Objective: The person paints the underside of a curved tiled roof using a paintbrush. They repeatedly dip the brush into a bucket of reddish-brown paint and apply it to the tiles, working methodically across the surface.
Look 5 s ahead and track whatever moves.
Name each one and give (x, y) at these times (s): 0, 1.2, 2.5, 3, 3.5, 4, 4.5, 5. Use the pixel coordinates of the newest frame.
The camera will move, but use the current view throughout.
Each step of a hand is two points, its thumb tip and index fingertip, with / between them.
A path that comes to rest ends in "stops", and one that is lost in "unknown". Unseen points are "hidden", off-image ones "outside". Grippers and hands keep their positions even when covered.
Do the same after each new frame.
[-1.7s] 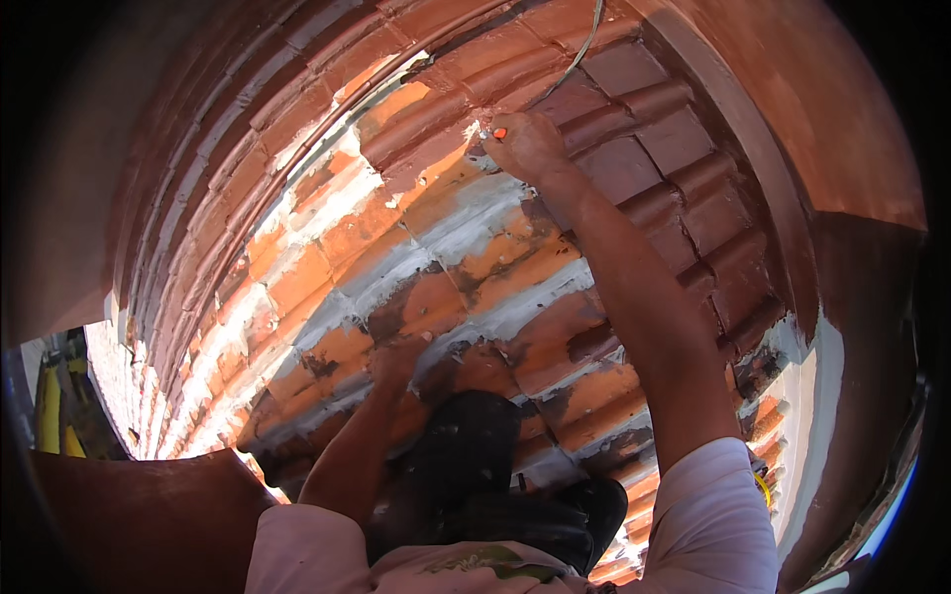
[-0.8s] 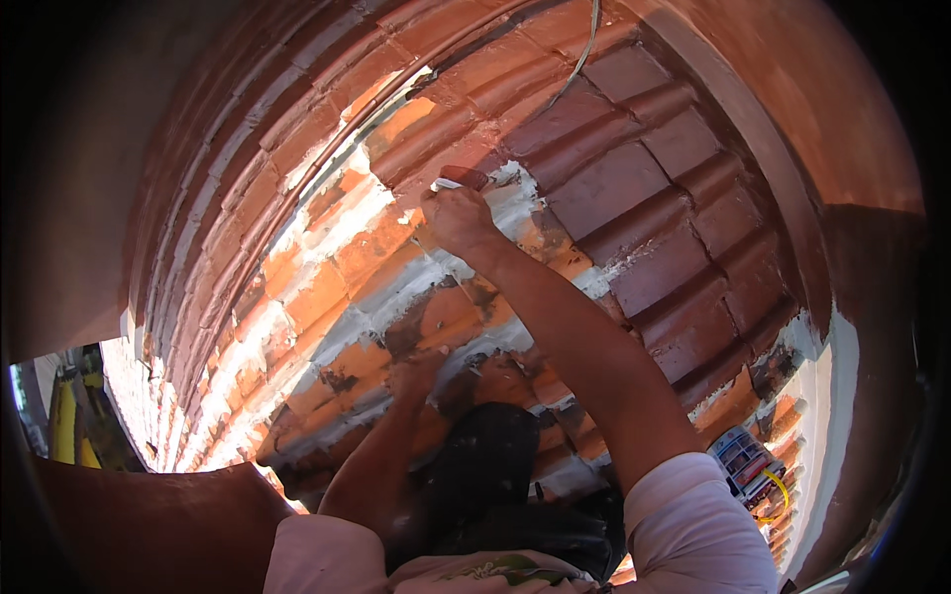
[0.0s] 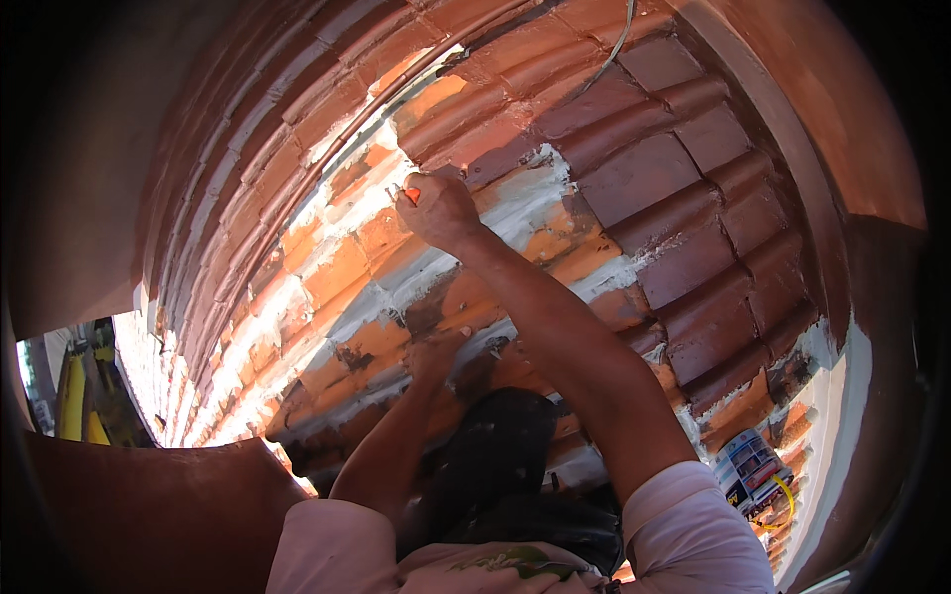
paintbrush with orange handle: (406, 193) (677, 353) (777, 424) (571, 151) (594, 150) (573, 180) (560, 146) (536, 139)
right hand: (406, 200)/(415, 199) (677, 395)/(690, 372) (798, 457)/(789, 440) (573, 145)/(583, 140) (600, 155)/(603, 143) (593, 205)/(584, 188) (571, 141)/(564, 134) (545, 128)/(537, 123)

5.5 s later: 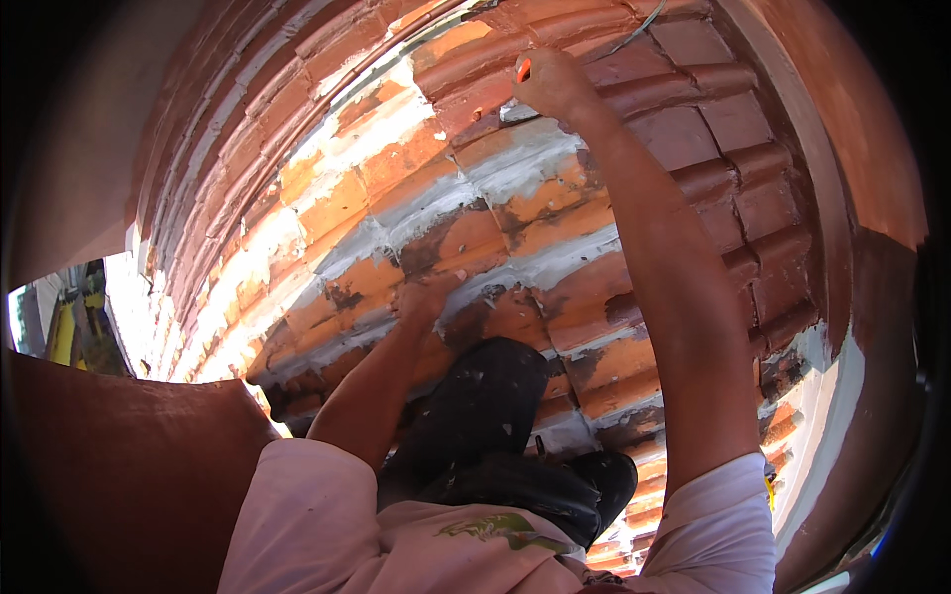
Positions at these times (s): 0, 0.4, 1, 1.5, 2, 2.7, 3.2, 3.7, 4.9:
paintbrush with orange handle: (519, 98) (478, 107) (441, 117) (436, 112) (536, 70) (583, 96) (569, 137) (543, 160) (544, 215)
right hand: (532, 82)/(525, 79) (477, 109)/(480, 101) (445, 122)/(444, 119) (431, 115)/(439, 109) (526, 82)/(537, 72) (579, 99)/(584, 97) (544, 169)/(548, 158) (543, 183)/(539, 168) (560, 214)/(565, 208)

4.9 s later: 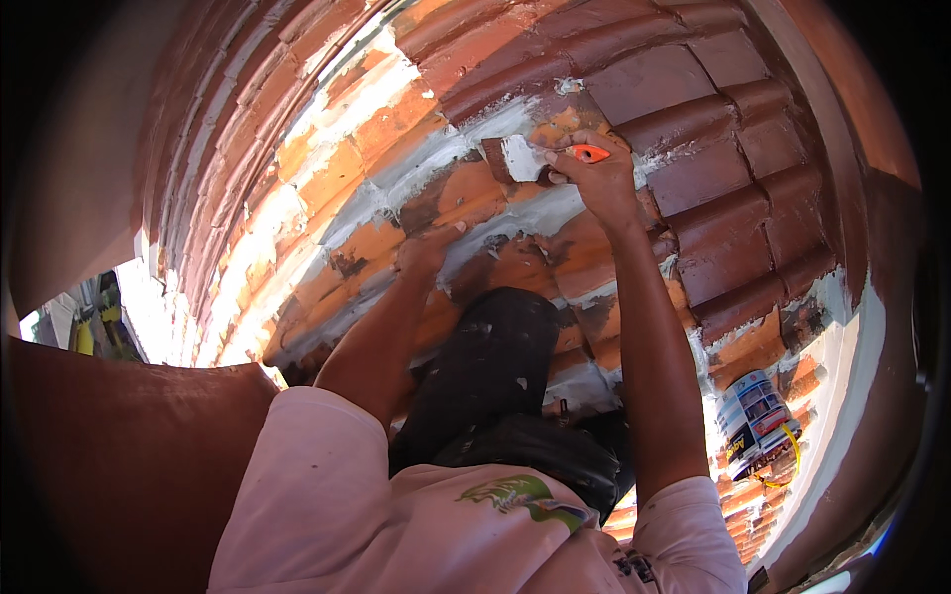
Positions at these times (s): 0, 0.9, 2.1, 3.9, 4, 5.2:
paintbrush with orange handle: (538, 157) (536, 116) (527, 136) (524, 128) (537, 125) (586, 146)
right hand: (553, 154)/(559, 149) (541, 96)/(551, 98) (519, 127)/(538, 128) (512, 118)/(528, 120) (523, 108)/(542, 112) (621, 139)/(612, 140)

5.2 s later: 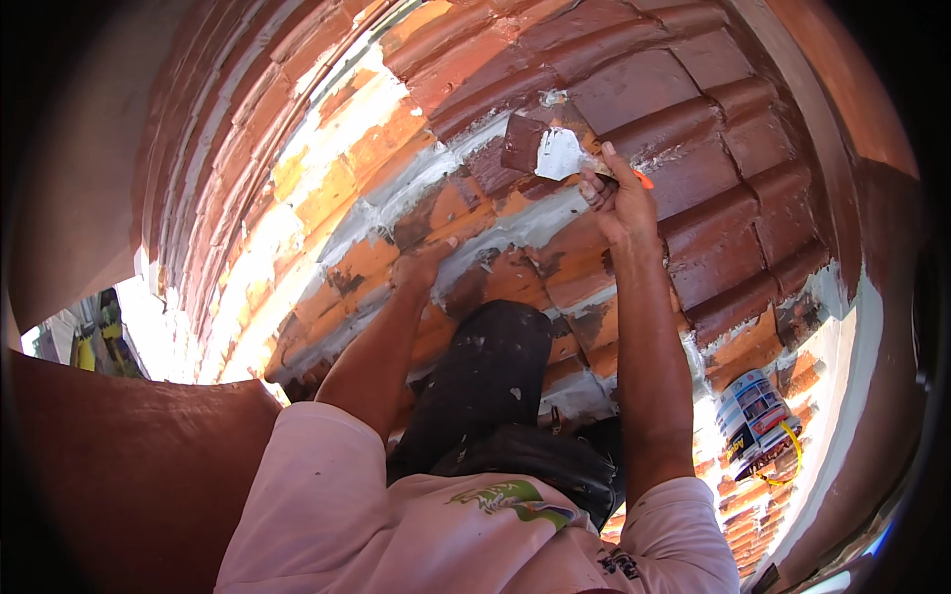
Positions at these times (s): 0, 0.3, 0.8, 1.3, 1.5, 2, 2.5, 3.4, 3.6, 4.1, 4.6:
paintbrush with orange handle: (572, 157) (526, 160) (512, 159) (544, 148) (541, 150) (529, 184) (555, 171) (674, 260) (762, 414) (756, 455) (776, 464)
left hand: (451, 246)/(430, 254) (451, 246)/(430, 254) (451, 245)/(429, 254) (450, 245)/(429, 253) (449, 245)/(429, 253) (448, 247)/(425, 253) (448, 240)/(430, 247) (451, 234)/(442, 236) (435, 254)/(413, 253) (411, 258)/(387, 249) (425, 250)/(396, 258)
right hand: (606, 148)/(598, 150) (551, 150)/(549, 150) (512, 160)/(524, 153) (581, 116)/(569, 134) (576, 122)/(565, 136) (538, 181)/(546, 179) (560, 175)/(564, 165) (691, 282)/(692, 277) (780, 449)/(775, 437) (762, 455)/(759, 457) (759, 487)/(763, 477)

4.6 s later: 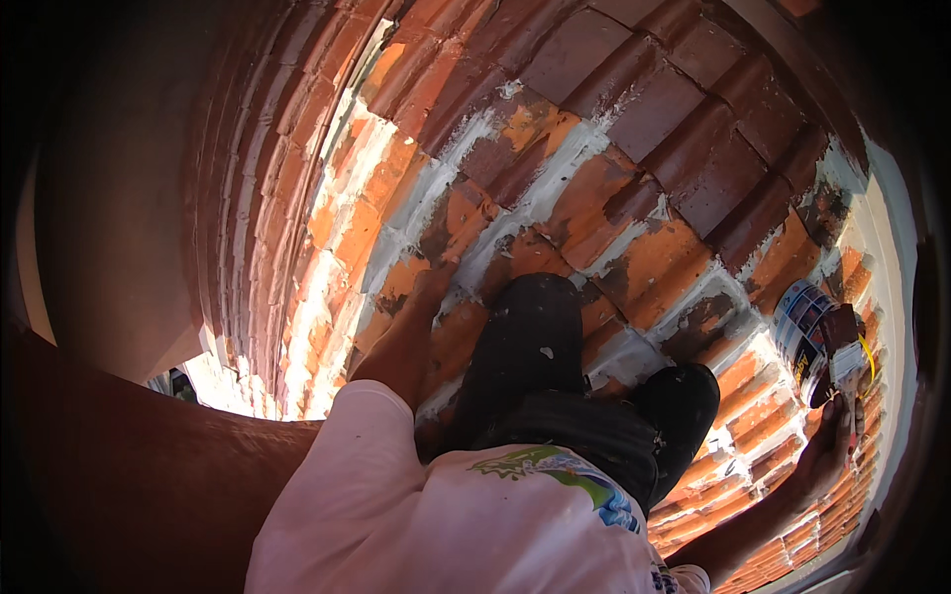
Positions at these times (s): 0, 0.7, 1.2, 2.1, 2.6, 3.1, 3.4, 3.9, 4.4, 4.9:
paintbrush with orange handle: (848, 374) (489, 136) (454, 177) (516, 104) (488, 112) (451, 157) (500, 123) (485, 156) (787, 314) (828, 378)
left hand: (456, 260)/(435, 276) (461, 266)/(443, 282) (461, 265)/(443, 283) (463, 265)/(446, 282) (462, 266)/(448, 283) (462, 266)/(442, 284) (461, 265)/(442, 284) (459, 263)/(437, 284) (463, 288)/(453, 288) (553, 321)/(522, 258)
right hand: (837, 406)/(839, 395) (492, 140)/(503, 138) (449, 189)/(458, 180) (508, 119)/(518, 115) (493, 132)/(490, 123) (460, 171)/(458, 163) (500, 133)/(502, 123) (492, 178)/(479, 169) (790, 349)/(797, 344) (832, 377)/(832, 378)

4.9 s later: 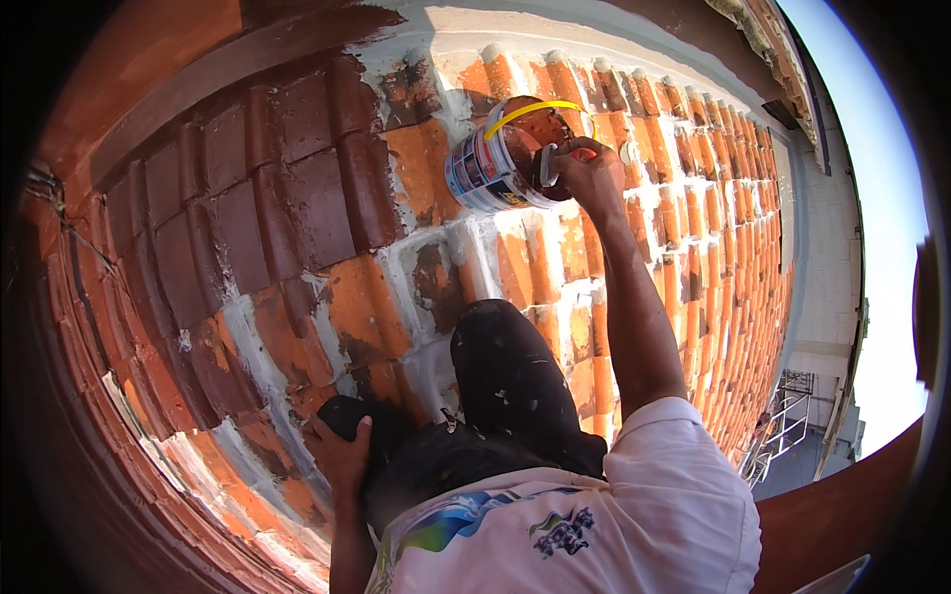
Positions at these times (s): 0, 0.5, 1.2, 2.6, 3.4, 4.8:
paintbrush with orange handle: (557, 162) (567, 157) (245, 269) (211, 245) (252, 303) (572, 164)
left hand: (366, 422)/(309, 415) (377, 407)/(312, 408) (373, 406)/(311, 406) (376, 405)/(318, 405) (374, 406)/(317, 406) (368, 409)/(305, 405)
right hand: (557, 158)/(562, 154) (616, 170)/(606, 159) (239, 262)/(242, 255) (226, 256)/(218, 251) (278, 324)/(271, 323) (581, 163)/(580, 158)

